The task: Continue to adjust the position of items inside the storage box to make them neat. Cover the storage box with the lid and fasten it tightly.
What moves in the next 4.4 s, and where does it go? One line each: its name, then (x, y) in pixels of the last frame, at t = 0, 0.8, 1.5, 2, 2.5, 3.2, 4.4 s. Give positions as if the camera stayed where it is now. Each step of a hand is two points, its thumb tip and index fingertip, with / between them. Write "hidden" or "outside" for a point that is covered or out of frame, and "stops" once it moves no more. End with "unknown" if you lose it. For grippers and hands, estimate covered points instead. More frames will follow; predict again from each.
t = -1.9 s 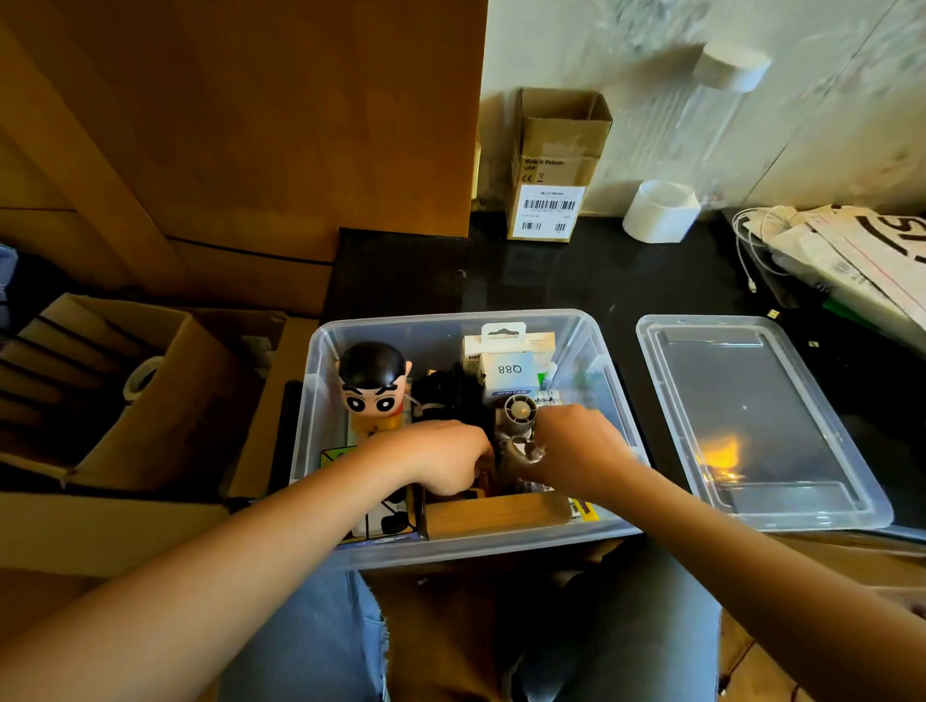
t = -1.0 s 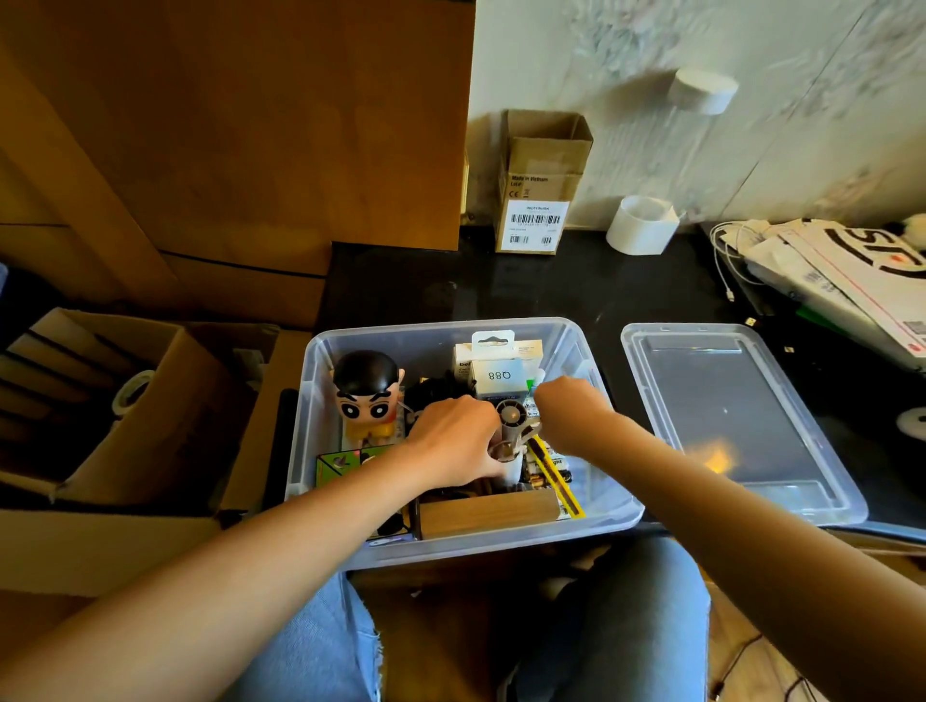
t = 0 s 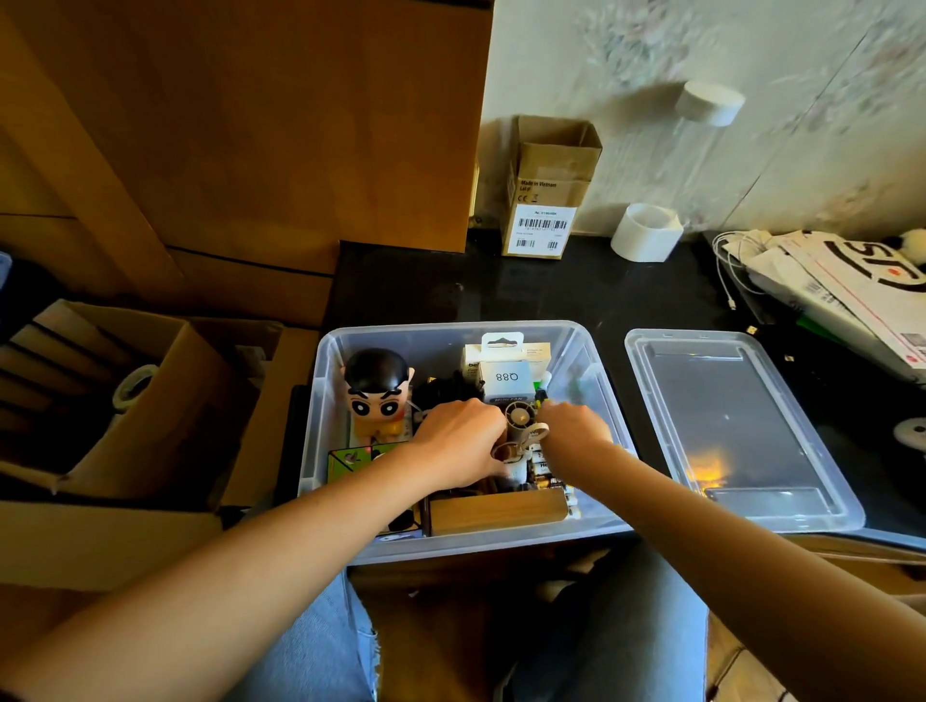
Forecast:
yellow utility knife: (566, 466) (567, 438) stops
left hand: (514, 465)/(487, 448) (529, 466)/(509, 440) (473, 413)/(483, 400) (330, 378)/(322, 335) (339, 356)/(337, 312) (338, 361)/(334, 319) (707, 461)/(697, 436)
right hand: (554, 437)/(547, 418) (562, 447)/(540, 428) (546, 394)/(542, 395) (591, 377)/(599, 346) (606, 375)/(612, 345) (419, 410)/(407, 415) (832, 496)/(860, 482)

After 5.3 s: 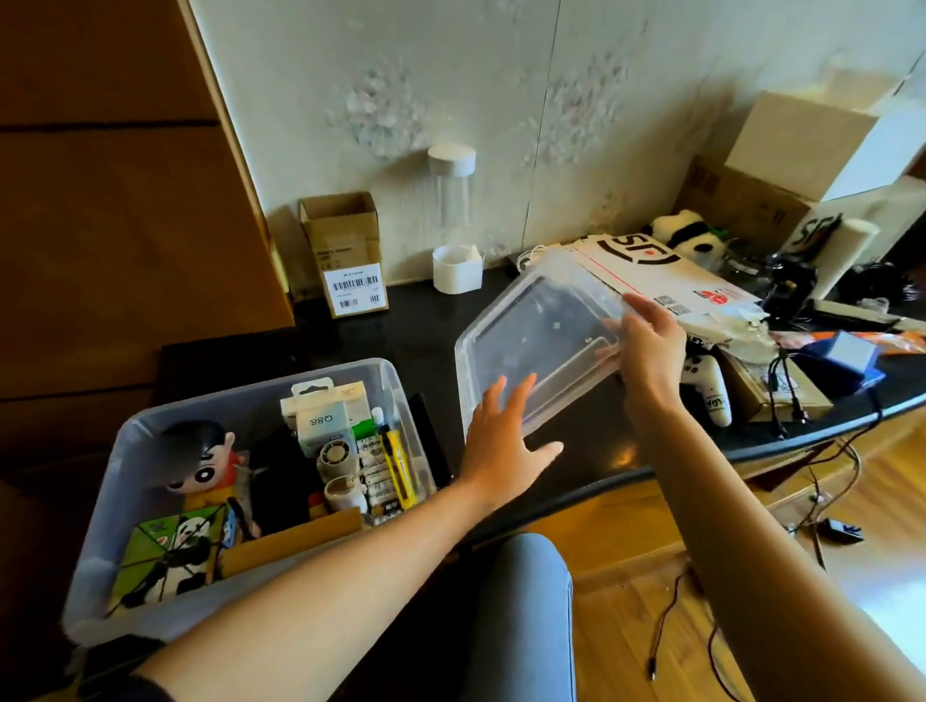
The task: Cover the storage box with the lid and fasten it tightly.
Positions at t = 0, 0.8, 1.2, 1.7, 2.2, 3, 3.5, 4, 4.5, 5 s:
clear plastic lid: (541, 347) (312, 372) (272, 434) (272, 459) (274, 470) (283, 477) (290, 472) (283, 469) stops
left hand: (563, 434)/(536, 376) (192, 399)/(197, 362) (105, 436)/(115, 470) (111, 443)/(87, 506) (118, 451)/(86, 515) (181, 420)/(159, 384) (137, 467)/(122, 495) (126, 478)/(82, 465) (125, 479)/(89, 472) (123, 471)/(89, 462)
right hand: (625, 311)/(625, 291) (442, 309)/(469, 295) (396, 356)/(399, 343) (397, 378)/(404, 383) (395, 388)/(407, 400) (344, 379)/(362, 342) (389, 398)/(414, 402) (390, 406)/(420, 397) (393, 409)/(412, 394) (390, 421)/(405, 388)

